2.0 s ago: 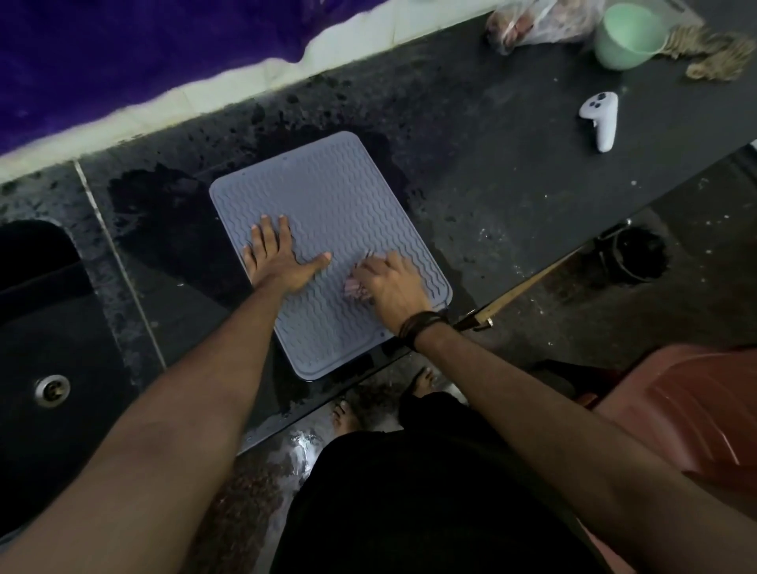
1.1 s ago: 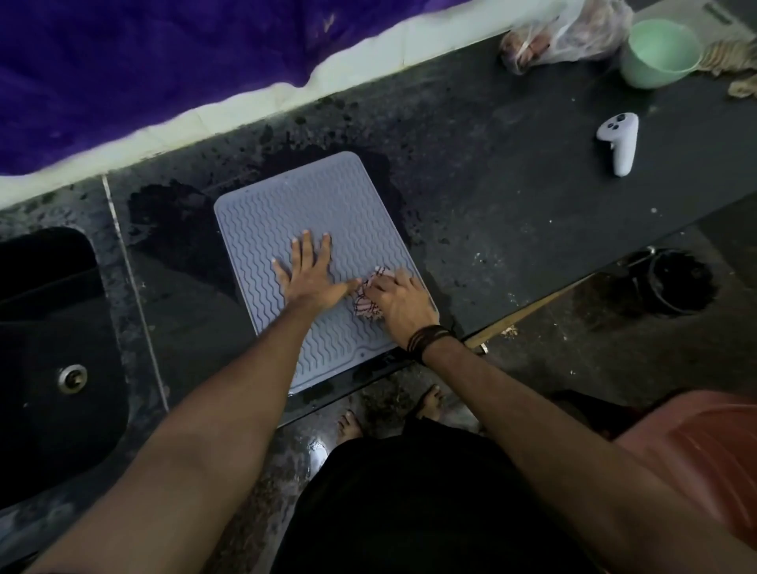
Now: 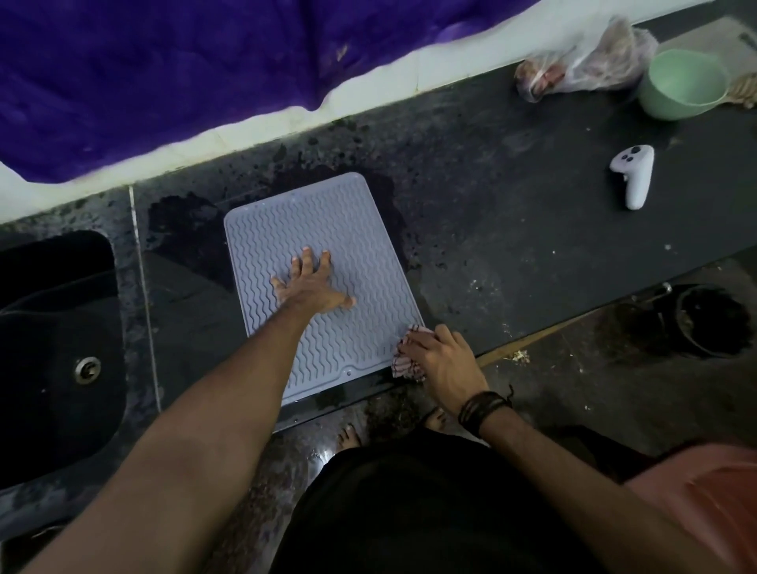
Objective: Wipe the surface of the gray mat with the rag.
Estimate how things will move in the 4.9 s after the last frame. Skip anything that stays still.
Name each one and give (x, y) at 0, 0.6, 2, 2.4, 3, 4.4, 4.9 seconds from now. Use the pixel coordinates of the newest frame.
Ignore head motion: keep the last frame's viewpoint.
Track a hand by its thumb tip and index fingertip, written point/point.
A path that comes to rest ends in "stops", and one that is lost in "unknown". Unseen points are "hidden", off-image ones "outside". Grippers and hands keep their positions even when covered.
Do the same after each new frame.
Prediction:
pink checkered rag: (410, 355) (424, 342) (363, 302) (386, 346) (371, 322) (355, 312) (343, 291)
left hand: (355, 301)/(324, 253) (353, 302)/(324, 253) (338, 295)/(306, 240) (338, 295)/(306, 244) (340, 293)/(307, 245) (325, 274)/(307, 249) (324, 273)/(307, 249)
right hand: (431, 369)/(406, 348) (449, 359)/(420, 334) (374, 318)/(363, 293) (406, 366)/(384, 341) (390, 340)/(368, 315) (368, 327)/(353, 304) (356, 307)/(345, 282)

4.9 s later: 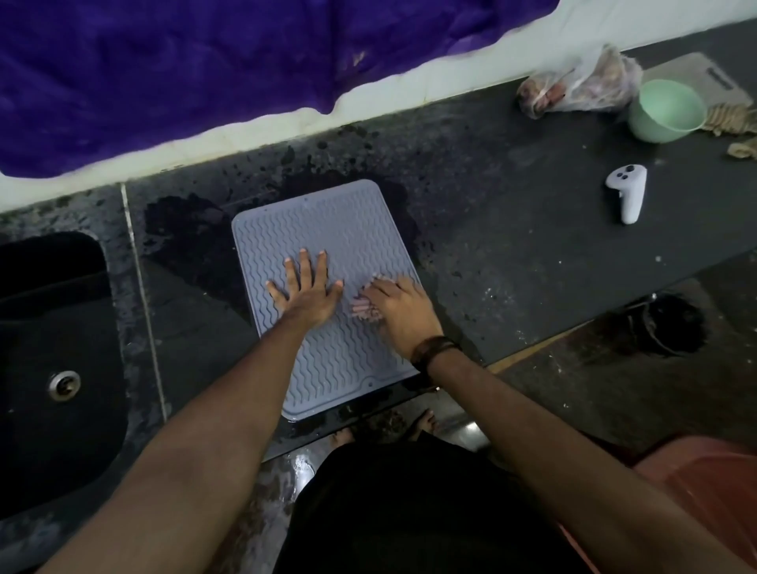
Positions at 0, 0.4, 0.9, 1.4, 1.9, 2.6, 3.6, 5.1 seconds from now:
pink checkered rag: (368, 301) (397, 356) (356, 306) (388, 327) (420, 337) (383, 348) (375, 329) (352, 283)
left hand: (341, 281)/(321, 256) (338, 280)/(314, 254) (337, 279)/(316, 255) (338, 279)/(316, 255) (338, 280)/(315, 255) (339, 280)/(316, 255) (337, 279)/(316, 255) (335, 281)/(289, 247)
right hand: (382, 317)/(369, 291) (421, 380)/(393, 352) (370, 323)/(353, 299) (408, 341)/(388, 316) (447, 363)/(420, 329) (406, 368)/(385, 339) (389, 341)/(379, 318) (367, 292)/(351, 274)

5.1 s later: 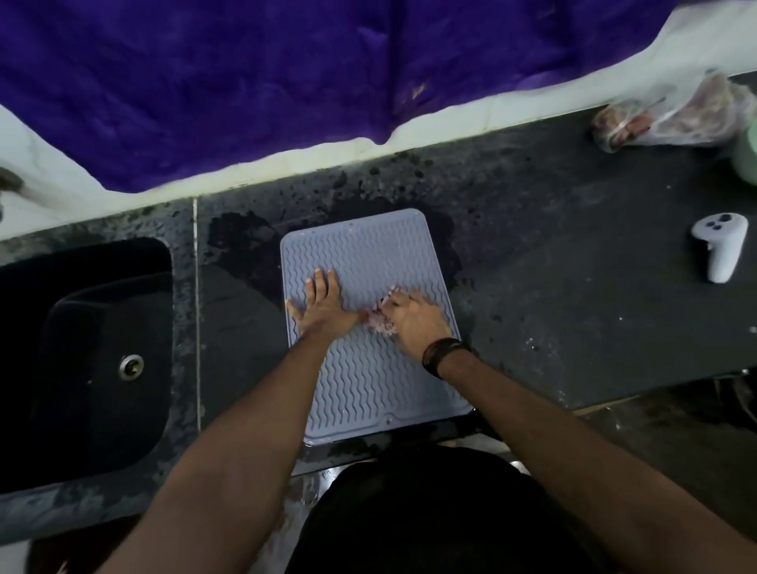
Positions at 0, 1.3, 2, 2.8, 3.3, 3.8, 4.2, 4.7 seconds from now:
pink checkered rag: (383, 315) (355, 268) (314, 254) (369, 237) (333, 245) (397, 226) (413, 283) (429, 286)
right hand: (397, 326)/(384, 305) (366, 274)/(348, 259) (325, 246)/(312, 243) (384, 231)/(367, 224) (346, 243)/(336, 229) (412, 235)/(402, 217) (428, 298)/(412, 276) (448, 300)/(428, 277)

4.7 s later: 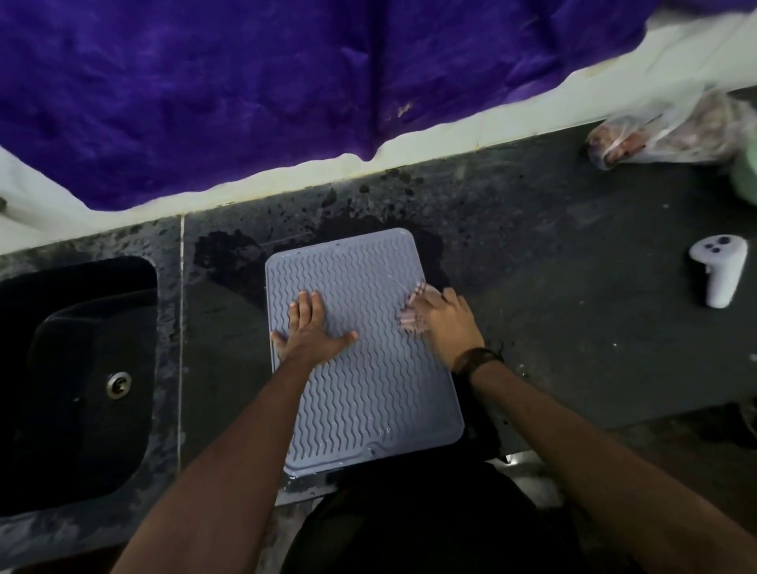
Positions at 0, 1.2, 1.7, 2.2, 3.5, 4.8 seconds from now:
pink checkered rag: (415, 310) (366, 311) (392, 395) (404, 365) (391, 385) (377, 249)
left hand: (357, 334)/(314, 294) (357, 334)/(311, 296) (357, 335)/(311, 297) (357, 334)/(311, 296) (357, 335)/(313, 296) (294, 347)/(285, 314)
right hand: (434, 325)/(414, 301) (385, 330)/(370, 305) (412, 420)/(393, 390) (422, 379)/(404, 356) (404, 405)/(392, 371) (387, 238)/(381, 233)

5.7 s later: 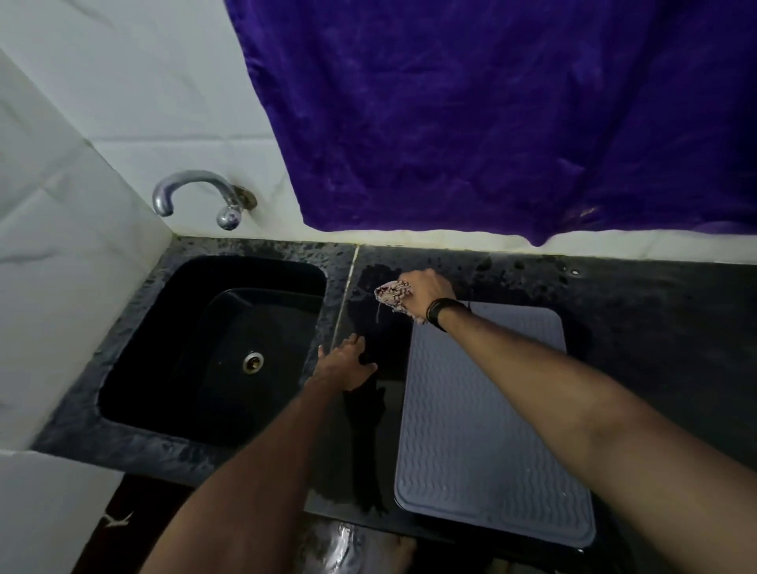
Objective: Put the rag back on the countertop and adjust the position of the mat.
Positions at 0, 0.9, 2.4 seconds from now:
gray ridged silicone mat: (490, 412) (490, 412) (383, 416)
pink checkered rag: (395, 296) (377, 276) (377, 276)
left hand: (376, 363)/(362, 334) (396, 374)/(384, 364) (312, 395)/(322, 382)
right hand: (406, 299)/(399, 284) (500, 339)/(525, 326) (447, 397)/(446, 382)

